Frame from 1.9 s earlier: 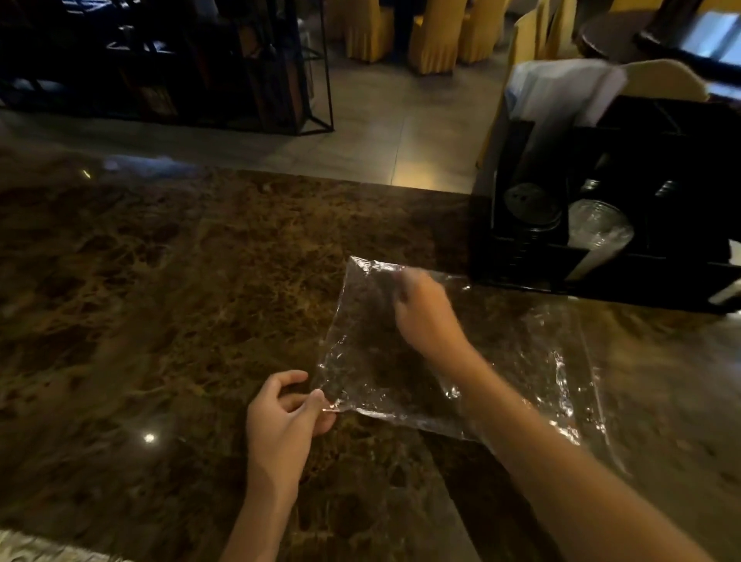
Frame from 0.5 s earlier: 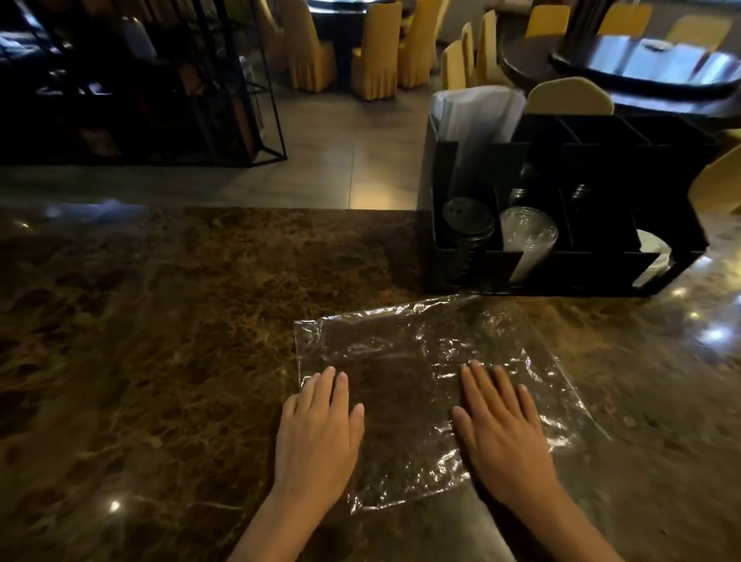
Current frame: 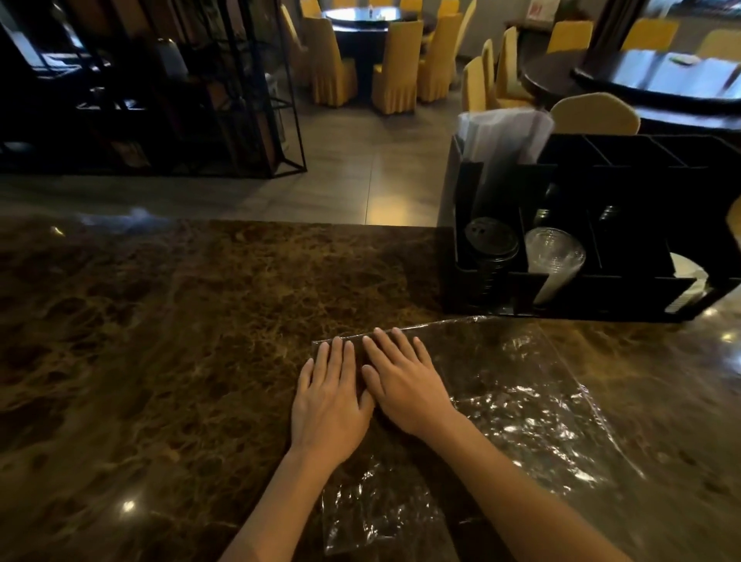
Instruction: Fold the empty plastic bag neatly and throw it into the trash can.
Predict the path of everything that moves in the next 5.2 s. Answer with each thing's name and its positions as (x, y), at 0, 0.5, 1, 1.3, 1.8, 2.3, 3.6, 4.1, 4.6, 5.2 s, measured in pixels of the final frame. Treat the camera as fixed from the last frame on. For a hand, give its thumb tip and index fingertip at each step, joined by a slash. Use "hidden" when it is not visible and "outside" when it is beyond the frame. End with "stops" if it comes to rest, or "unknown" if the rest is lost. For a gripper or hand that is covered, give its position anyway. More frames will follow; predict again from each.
clear plastic bag: (454, 419) (448, 419) (523, 423) (494, 471) (369, 491) (322, 461) (335, 490) (338, 496) (338, 499) (351, 508)
left hand: (368, 382)/(345, 342) (367, 372)/(345, 343) (333, 336)/(334, 330) (367, 352)/(364, 333) (336, 368)/(322, 356) (261, 368)/(262, 366) (201, 456)/(221, 446) outside/(218, 509) outside/(211, 514) outside/(228, 513)
right hand: (367, 368)/(366, 337) (517, 360)/(530, 333) (579, 438)/(590, 391) (554, 465)/(553, 415) (414, 470)/(399, 415) (436, 348)/(449, 328) (456, 427)/(436, 417) (447, 500)/(448, 450) (455, 525)/(453, 465) (456, 560)/(447, 484)

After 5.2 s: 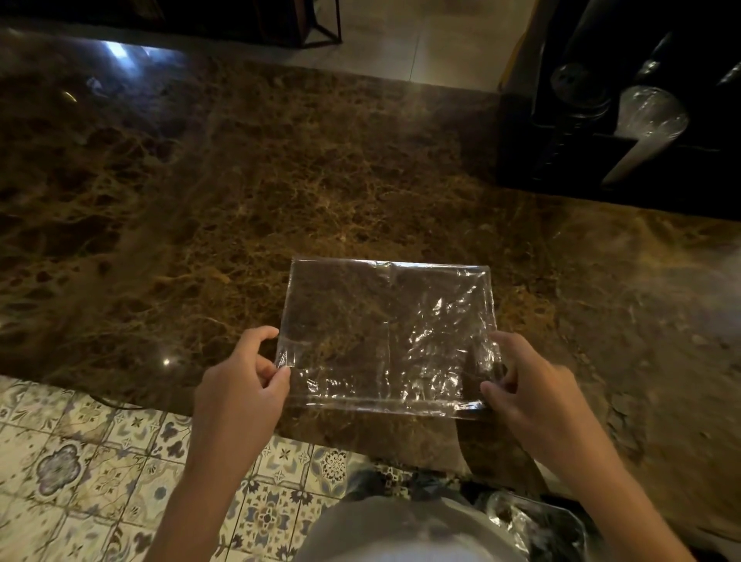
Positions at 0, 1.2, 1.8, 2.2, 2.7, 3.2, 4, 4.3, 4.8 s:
clear plastic bag: (389, 336) (393, 341) (390, 341) (389, 337) (398, 317) (396, 316) (413, 303) (428, 287) (437, 267)
left hand: (291, 366)/(278, 324) (298, 378)/(302, 342) (374, 434)/(357, 380) (390, 339)/(392, 296) (399, 296)/(384, 262) (352, 283)/(337, 249) (323, 250)/(302, 213) (328, 235)/(299, 216) (375, 252)/(369, 245)
right hand: (480, 387)/(482, 329) (495, 397)/(499, 354) (463, 448)/(473, 392) (389, 355)/(402, 307) (446, 299)/(458, 263) (443, 278)/(450, 244) (419, 233)/(428, 235) (464, 229)/(473, 229) (489, 234)/(500, 229)

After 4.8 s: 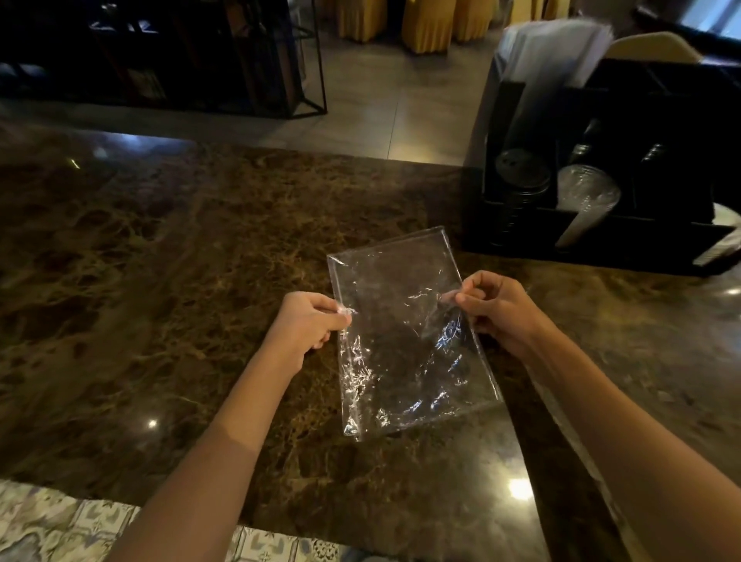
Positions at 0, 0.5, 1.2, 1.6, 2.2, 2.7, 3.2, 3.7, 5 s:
clear plastic bag: (408, 334) (406, 343) (421, 378) (421, 379) (412, 377) (414, 379) (419, 385) (410, 347) outside
left hand: (348, 321)/(342, 314) (345, 327)/(342, 325) (339, 350)/(350, 338) (344, 330)/(362, 322) (414, 384)/(401, 337) (416, 383)/(403, 340) (361, 347)/(355, 341) (352, 318)/(347, 320) outside
right hand: (453, 300)/(463, 296) (459, 319)/(466, 317) (474, 339)/(470, 332) (486, 305)/(464, 298) (424, 370)/(427, 327) (423, 370)/(422, 328) (450, 330)/(445, 313) (449, 309)/(451, 294) outside

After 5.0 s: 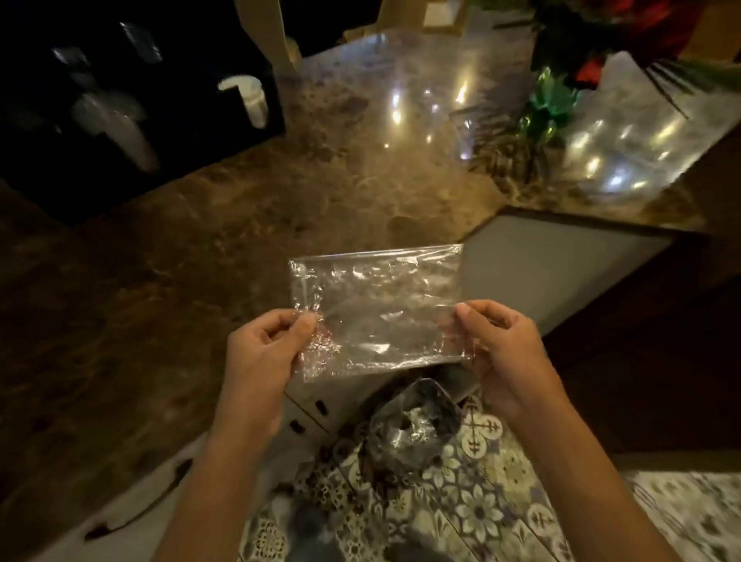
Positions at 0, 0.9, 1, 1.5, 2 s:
clear plastic bag: (380, 311) (430, 435) (425, 438) (413, 435) (417, 427)
left hand: (311, 317)/(319, 320) (394, 437)/(398, 451) (384, 452)/(392, 461) (385, 443)/(384, 445) (388, 437)/(390, 439)
right hand: (455, 308)/(449, 312) (468, 437)/(468, 437) (461, 440)/(460, 441) (446, 435)/(447, 434) (449, 425)/(448, 427)

